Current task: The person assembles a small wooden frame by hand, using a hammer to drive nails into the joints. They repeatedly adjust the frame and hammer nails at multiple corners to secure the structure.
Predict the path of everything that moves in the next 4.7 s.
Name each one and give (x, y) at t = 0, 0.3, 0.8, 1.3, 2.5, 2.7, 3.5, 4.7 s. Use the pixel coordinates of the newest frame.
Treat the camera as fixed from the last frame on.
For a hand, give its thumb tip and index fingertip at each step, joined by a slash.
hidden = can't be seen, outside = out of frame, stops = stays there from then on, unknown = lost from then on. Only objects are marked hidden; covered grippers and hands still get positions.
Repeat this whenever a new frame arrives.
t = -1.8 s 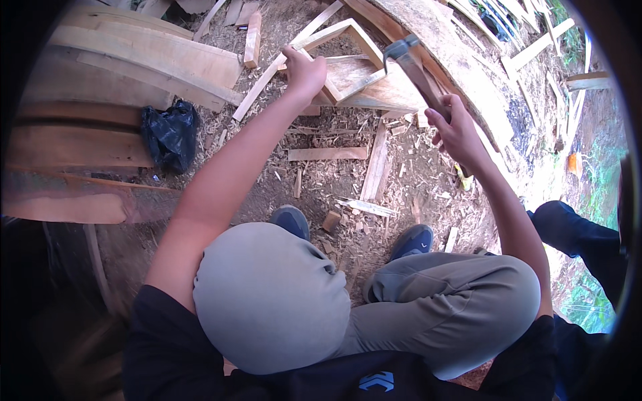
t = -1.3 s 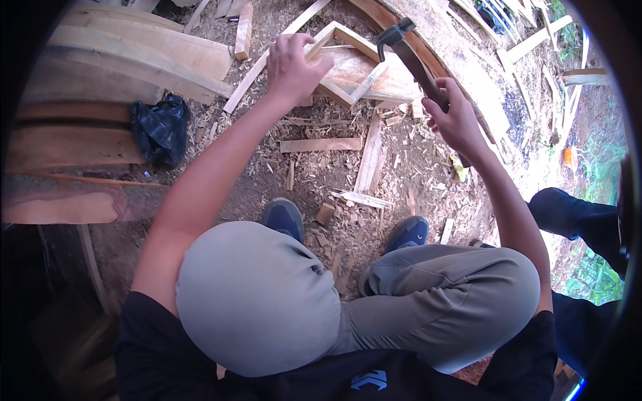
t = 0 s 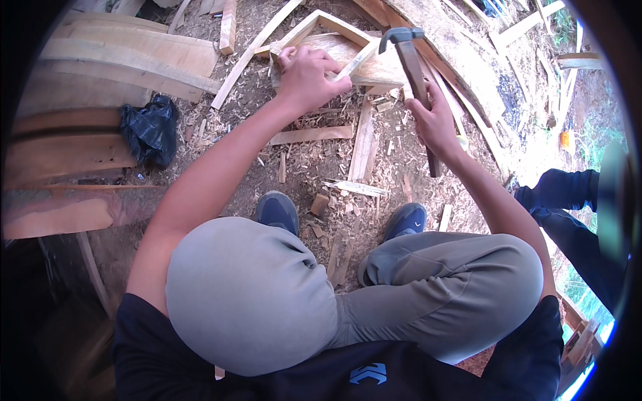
small square wooden frame: (325, 50) (334, 15) (343, 50) (341, 51) (324, 68) stops
claw hammer with wooden handle: (416, 82) (440, 67) (443, 46) (421, 31) (402, 67) (405, 69) (404, 75) (436, 71)
left hand: (348, 80)/(336, 74) (317, 6)/(320, 16) (337, 21)/(324, 36) (326, 36)/(320, 46) (337, 78)/(296, 30) (342, 82)/(303, 28) (347, 99)/(304, 28) (349, 100)/(306, 29)
right hand: (408, 102)/(413, 95) (430, 83)/(429, 73) (448, 57)/(437, 57) (427, 49)/(424, 45) (404, 71)/(406, 80) (404, 71)/(407, 80) (401, 78)/(401, 87) (430, 64)/(425, 72)

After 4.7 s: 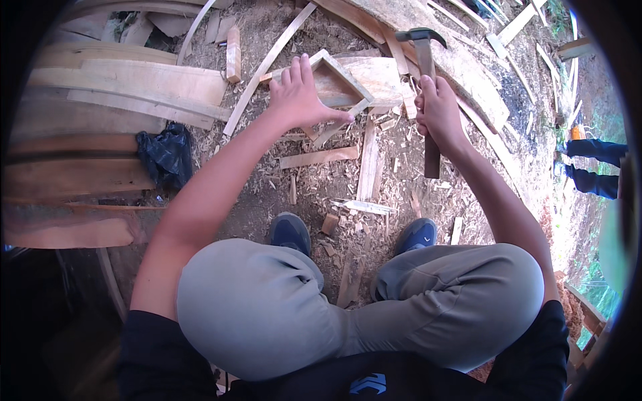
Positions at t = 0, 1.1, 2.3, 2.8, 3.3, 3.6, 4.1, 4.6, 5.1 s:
small square wooden frame: (325, 96) (333, 82) (340, 85) stops
claw hammer with wooden handle: (428, 85) (425, 104) (440, 107) (424, 93) (426, 92) (423, 100) (423, 78) (425, 108) (415, 109)
left hand: (349, 122)/(302, 56) (333, 121)/(360, 57) (339, 116)/(351, 68) (344, 124)/(349, 75) (348, 116)/(351, 76) (347, 125)/(351, 76) (344, 122)/(347, 76) (351, 121)/(357, 77) (347, 123)/(352, 78)
right hand: (422, 78)/(419, 87) (424, 114)/(432, 113) (436, 124)/(445, 112) (436, 109)/(425, 86) (438, 107)/(431, 88) (433, 115)/(427, 98) (433, 100)/(430, 80) (432, 128)/(431, 108) (428, 128)/(426, 107)

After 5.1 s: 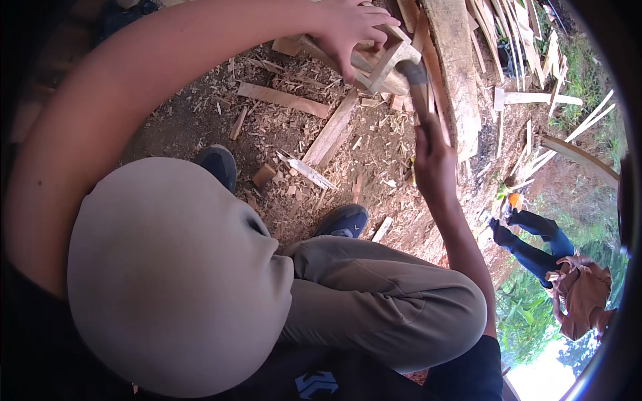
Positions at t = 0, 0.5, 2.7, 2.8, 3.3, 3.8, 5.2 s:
small square wooden frame: (361, 46) (358, 46) (396, 10) (395, 18) (373, 18) (381, 26) (382, 28)
claw hammer with wooden handle: (421, 108) (454, 112) (519, 97) (528, 82) (489, 26) (483, 28) outside
left hand: (345, 82)/(375, 44) (341, 81)/(371, 41) outside outside outside outside outside
right hand: (423, 131)/(432, 112) (442, 132)/(452, 115) (513, 104)/(506, 91) (527, 93)/(514, 82) (502, 39)/(495, 35) (500, 35)/(494, 27) (506, 3)/outside

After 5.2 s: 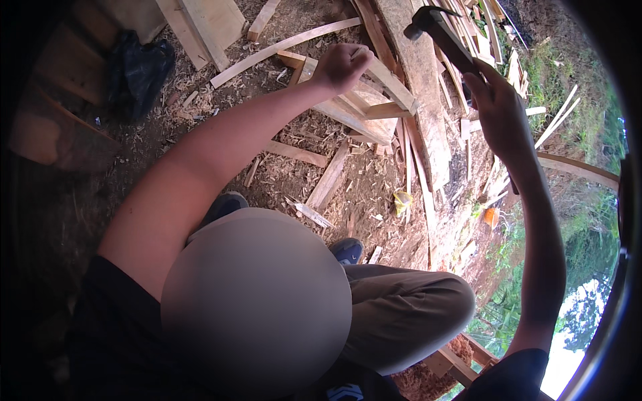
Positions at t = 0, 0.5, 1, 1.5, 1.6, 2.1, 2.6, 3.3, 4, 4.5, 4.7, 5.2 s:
small square wooden frame: (373, 92) (384, 79) (353, 80) (372, 98) (370, 99) (372, 105) (368, 102) (369, 97) (371, 101) (372, 102) (373, 98) (374, 96)
claw hammer with wooden handle: (466, 66) (465, 107) (435, 140) (415, 157) (418, 158) (415, 162) (418, 163) (431, 151) (413, 159) (410, 160) (428, 159) (426, 162)
left hand: (370, 51)/(349, 66) (395, 62)/(370, 69) (371, 119)/(370, 100) (377, 127)/(385, 98) (372, 125)/(379, 96) (375, 135)/(377, 100) (372, 134)/(375, 95) (372, 129)/(372, 91) (374, 132)/(382, 91) (375, 135)/(382, 96) (375, 130)/(381, 92) (378, 129)/(386, 87)
right hand: (468, 74)/(473, 62) (462, 111)/(456, 122) (436, 153)/(435, 148) (414, 167)/(408, 172) (418, 168)/(411, 172) (417, 172)/(413, 172) (413, 172)/(413, 171) (426, 162)/(424, 159) (410, 170)/(411, 167) (407, 171)/(408, 168) (419, 170)/(419, 165) (419, 170)/(419, 169)

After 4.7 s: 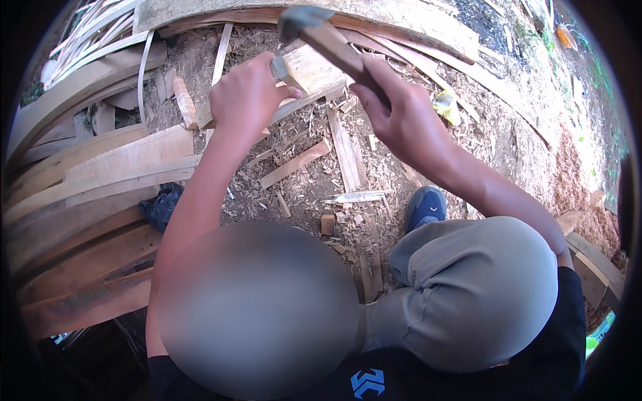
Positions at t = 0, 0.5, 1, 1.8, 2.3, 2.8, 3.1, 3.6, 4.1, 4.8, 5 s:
small square wooden frame: (264, 84) (262, 83) (260, 82) (260, 86) (262, 69) (257, 86) (257, 85) (257, 80) (267, 85) (251, 79) (234, 71)
claw hammer with wooden handle: (357, 68) (359, 74) (362, 68) (371, 71) (382, 63) (353, 50) (290, 42) (294, 30) (335, 19) (323, 56) (344, 31)
left hand: (300, 100)/(269, 68) (301, 95)/(264, 60) (296, 96)/(265, 69) (294, 102)/(264, 78) (257, 86)/(235, 84) (216, 70)/(224, 78) (220, 72)/(226, 89) (220, 65)/(225, 83) (230, 51)/(244, 60) (300, 80)/(298, 83) (261, 80)/(261, 81)
right hand: (357, 93)/(359, 85) (359, 92)/(365, 87) (360, 86)/(365, 80) (368, 79)/(371, 82) (382, 75)/(374, 80) (362, 70)/(362, 58) (311, 63)/(290, 32) (317, 50)/(299, 22) (341, 36)/(346, 34) (327, 66)/(332, 71) (346, 39)/(350, 49)

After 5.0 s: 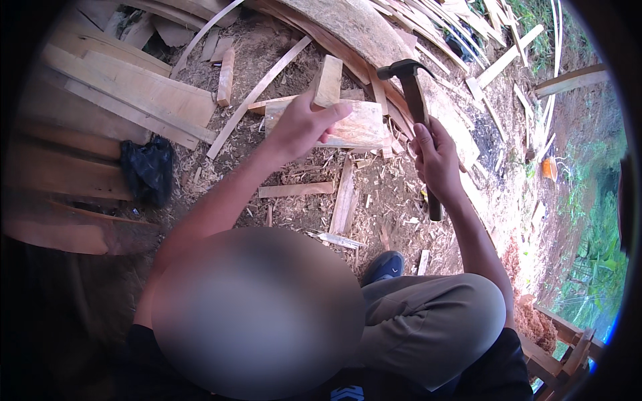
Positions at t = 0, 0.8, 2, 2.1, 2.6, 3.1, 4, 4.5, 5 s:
small square wooden frame: (326, 88) (325, 97) (321, 94) (322, 93) (321, 93) (319, 92) (321, 90) (315, 107) (303, 112)
claw hammer with wooden handle: (419, 117) (421, 104) (418, 74) (398, 94) (409, 82) (387, 101) (406, 95) (426, 111) (403, 135)
left hand: (350, 113)/(334, 109) (348, 125)/(341, 114) (343, 101)/(346, 102) (344, 102)/(344, 106) (340, 103)/(341, 107) (336, 102)/(338, 105) (329, 100)/(338, 101) (286, 83)/(308, 94) (260, 93)/(255, 105)
right hand: (418, 124)/(413, 130) (420, 123)/(421, 105) (419, 96)/(422, 76) (404, 117)/(404, 99) (407, 105)/(413, 88) (392, 117)/(398, 103) (405, 108)/(409, 96) (415, 113)/(420, 116) (394, 139)/(402, 135)

